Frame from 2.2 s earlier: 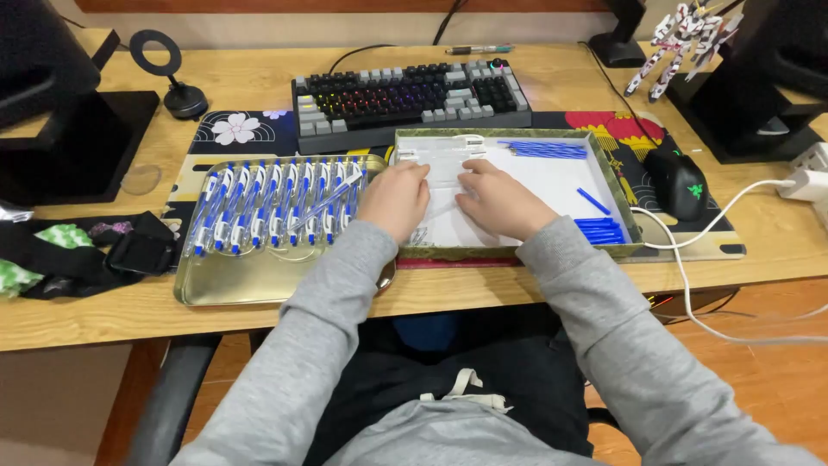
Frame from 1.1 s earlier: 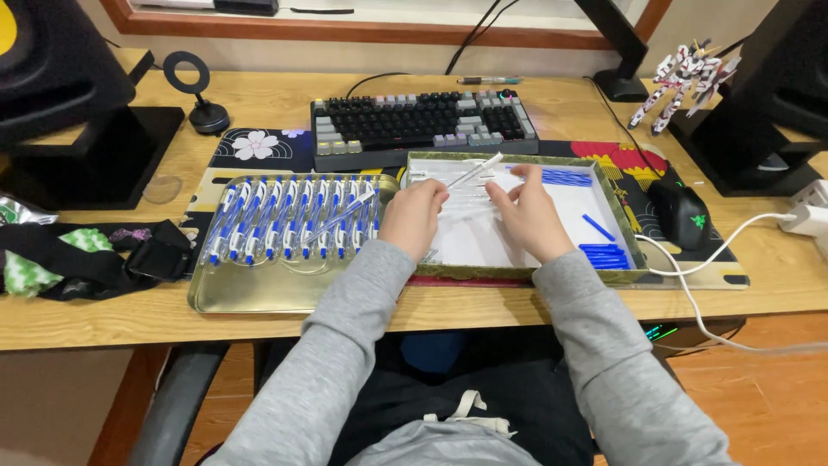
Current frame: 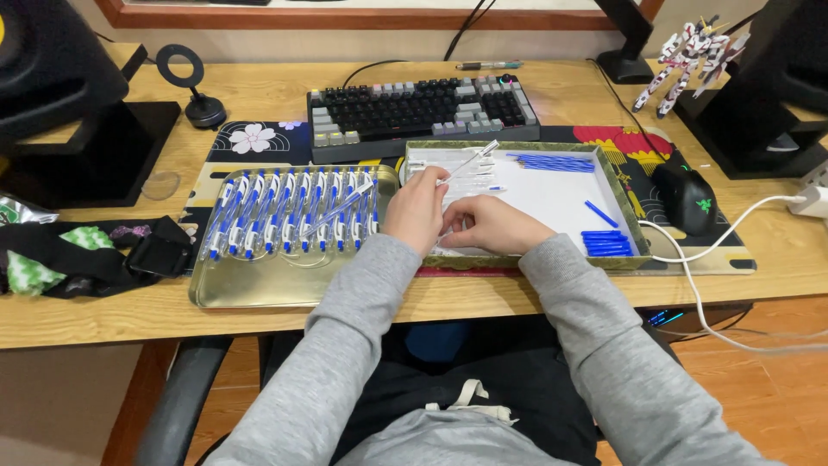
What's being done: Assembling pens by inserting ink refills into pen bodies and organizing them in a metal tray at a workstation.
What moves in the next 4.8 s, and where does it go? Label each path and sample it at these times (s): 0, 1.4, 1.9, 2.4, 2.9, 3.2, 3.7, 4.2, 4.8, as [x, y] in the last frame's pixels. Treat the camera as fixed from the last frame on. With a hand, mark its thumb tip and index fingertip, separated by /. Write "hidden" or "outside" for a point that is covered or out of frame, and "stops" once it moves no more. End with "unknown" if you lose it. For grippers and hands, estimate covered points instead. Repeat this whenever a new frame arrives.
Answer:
clear pen barrel with white clip: [463, 166] [465, 162] [462, 167] [455, 177] [456, 190] [450, 190] [459, 194] stops
left hand: [444, 184]/[444, 177] [444, 184]/[446, 179] [436, 188]/[446, 170] [440, 189]/[449, 176] [442, 199]/[458, 188] [450, 196]/[461, 180] [460, 201]/[466, 189] stops
right hand: [441, 244]/[441, 232] [443, 237]/[447, 237] [459, 204]/[458, 193] [499, 167]/[494, 163] [488, 176]/[481, 179] [502, 178]/[506, 180] [559, 200]/[569, 173] [549, 197]/[555, 182] [552, 192]/[558, 188]

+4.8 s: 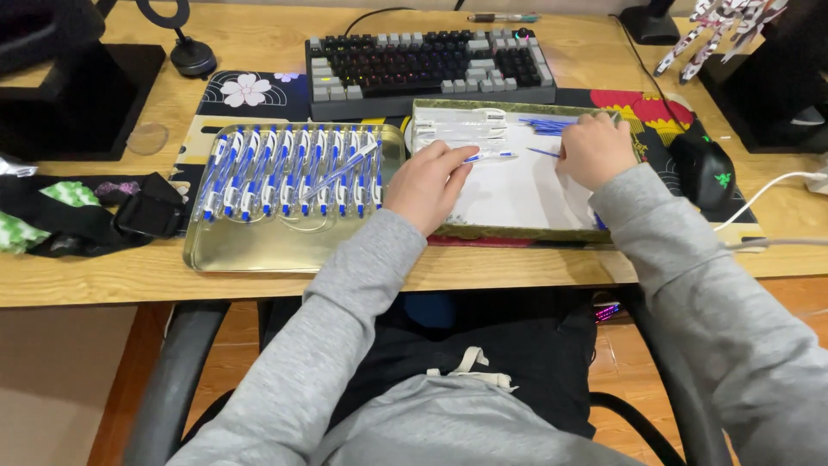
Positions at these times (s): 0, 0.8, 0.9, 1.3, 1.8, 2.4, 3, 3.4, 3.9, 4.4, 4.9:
clear pen barrel with white clip: [468, 159] [470, 158] [470, 155] [473, 153] [461, 173] [460, 172] [462, 177] [455, 170] [454, 170] [458, 171] [455, 178]
thin blue ink refill: [554, 154] [543, 130] [540, 125] [533, 115] [540, 122] [507, 144] hidden hidden hidden hidden hidden
short blue pen plunger: hidden hidden hidden hidden hidden hidden [595, 182] [580, 151] [515, 152] [518, 156] [504, 159]
left hand: [468, 166]/[475, 153] [476, 161]/[479, 153] [476, 157]/[479, 151] [482, 158]/[493, 138] [495, 162]/[498, 155] [488, 163]/[488, 151] [491, 173]/[492, 167] [482, 162]/[489, 149] [483, 160]/[486, 153] [487, 166]/[492, 154] [482, 170]/[482, 161]

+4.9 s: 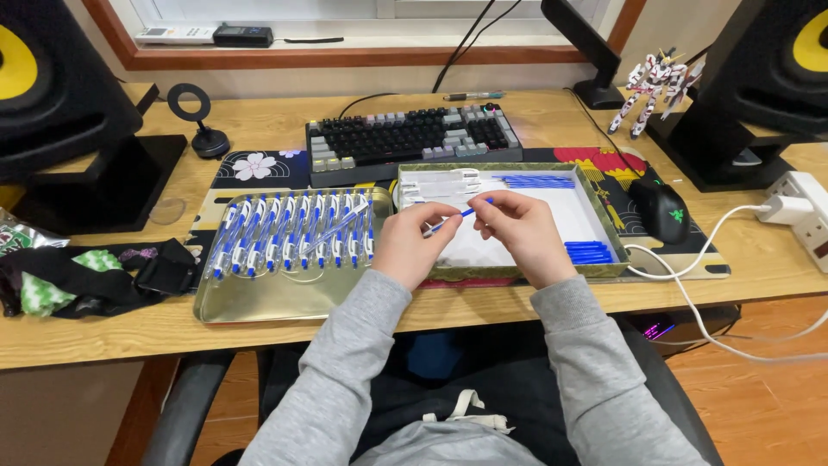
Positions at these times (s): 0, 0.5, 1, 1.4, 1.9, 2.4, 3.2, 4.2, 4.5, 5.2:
clear pen barrel with white clip: [435, 228] [438, 233] [440, 228] [438, 223] [415, 205] [397, 203] [247, 214] hidden hidden hidden
short blue pen plunger: [475, 208] [473, 217] [462, 218] [453, 216] [437, 205] [421, 195] hidden hidden hidden hidden
clear pen barrel with white clip: hidden hidden hidden hidden hidden hidden [447, 207] [447, 207] [446, 204] [368, 186]
left hand: [458, 220]/[457, 212] [460, 227]/[457, 223] [460, 224]/[457, 220] [451, 223]/[451, 214] [424, 202]/[437, 188] [424, 209]/[419, 185] [276, 218]/[274, 212] [418, 229]/[420, 224] [419, 232]/[420, 230] [371, 179]/[386, 187]
right hand: [478, 202]/[473, 202] [482, 207]/[483, 209] [478, 199]/[467, 217] [495, 193]/[472, 194] [501, 193]/[477, 193] [498, 196]/[474, 196] [487, 208]/[491, 191] [480, 211]/[477, 193] [478, 203]/[476, 195] [465, 215]/[463, 213]

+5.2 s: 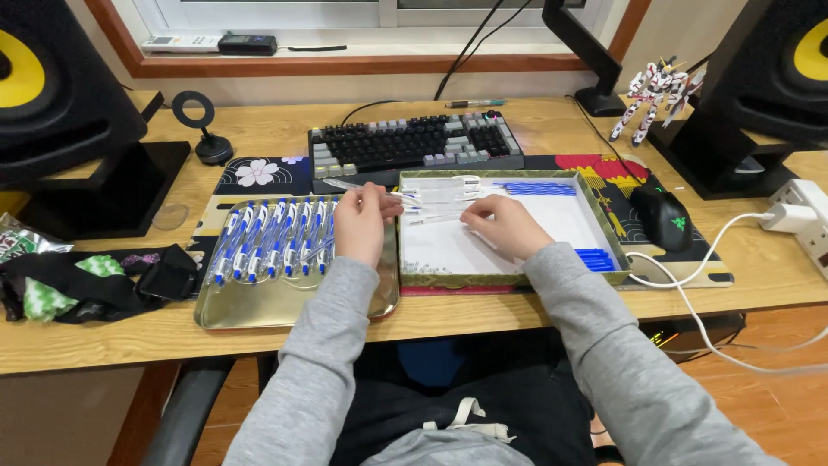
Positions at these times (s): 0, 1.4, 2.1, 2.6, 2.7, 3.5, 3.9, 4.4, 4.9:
clear pen barrel with white clip: [369, 192] [391, 202] [378, 192] [405, 225] [407, 226] [430, 230] [436, 232] [429, 226] [428, 225]
left hand: [372, 185]/[387, 193] [399, 204]/[401, 196] [400, 184]/[392, 194] [422, 226]/[414, 220] [422, 227]/[418, 218] [452, 227]/[456, 222] [455, 235]/[453, 222] [450, 221]/[450, 212] [447, 222]/[447, 214]
right hand: [465, 221]/[464, 219] [457, 277]/[458, 273] [469, 272]/[472, 271] [467, 252]/[474, 248] [469, 234]/[466, 228] [465, 218]/[463, 195] [460, 219]/[457, 199] [501, 220]/[516, 199] [502, 219]/[521, 206]

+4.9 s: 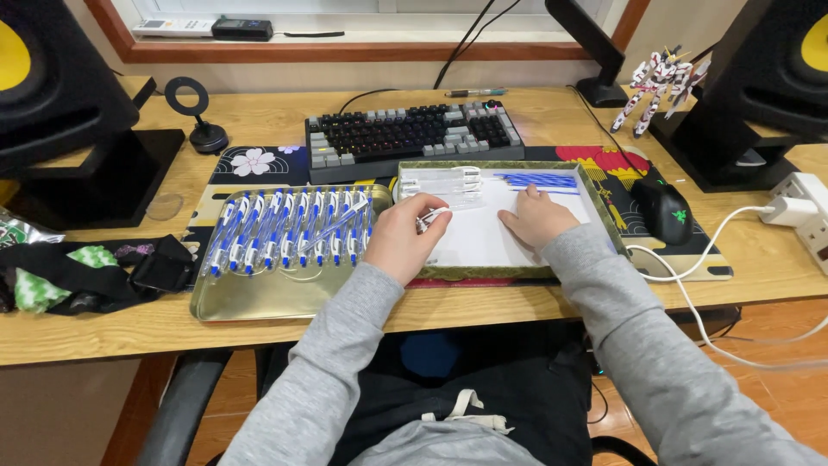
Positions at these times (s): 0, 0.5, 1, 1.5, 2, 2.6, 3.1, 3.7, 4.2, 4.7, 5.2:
thin blue ink refill: [543, 192] [523, 219] [503, 217] [498, 215] [478, 213] [487, 230] [471, 216] hidden hidden hidden hidden
short blue pen plunger: hidden hidden hidden hidden hidden hidden hidden [585, 245] [583, 246] [563, 228] [475, 199]
left hand: [447, 215]/[447, 206] [451, 219]/[451, 212] [448, 215]/[456, 209] [450, 212]/[454, 207] [462, 217]/[465, 211] [455, 224]/[459, 220] [448, 227]/[452, 217] [446, 219]/[450, 211] [448, 221]/[452, 214] [456, 223]/[460, 217] [466, 221]/[467, 213]
right hand: [502, 211]/[522, 198] [527, 221]/[528, 225] [505, 221]/[506, 217] [493, 178]/[489, 160] [475, 224]/[467, 220] [473, 221]/[466, 220] [491, 186]/[483, 178] [550, 234]/[563, 225] [560, 241]/[565, 240] [561, 235]/[563, 229] [479, 193]/[480, 177]

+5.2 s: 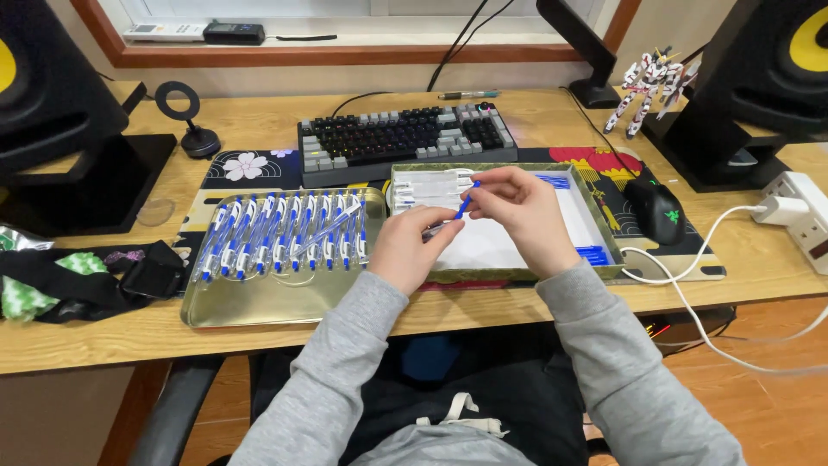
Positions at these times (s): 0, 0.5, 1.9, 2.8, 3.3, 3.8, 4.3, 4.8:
clear pen barrel with white clip: [432, 230] [427, 219] [431, 222] [409, 205] [410, 201] [411, 203] [420, 208] [337, 189]
short blue pen plunger: [467, 201] [464, 199] [461, 208] hidden hidden hidden hidden [348, 172]
black computer mouse: [655, 210] [655, 210] [655, 210] [640, 201] [631, 207] stops
left hand: [458, 223]/[459, 215] [449, 213]/[450, 204] [457, 213]/[455, 212] [421, 190]/[413, 229] [427, 183]/[410, 224] [426, 186]/[419, 227] [439, 191]/[415, 229] [344, 190]/[341, 181]
right hand: [471, 195]/[472, 179] [474, 197]/[476, 184] [470, 213]/[459, 200] [629, 210]/[643, 179] [620, 219]/[636, 189] [621, 220]/[634, 191] [621, 222]/[639, 186] [621, 221]/[641, 185]

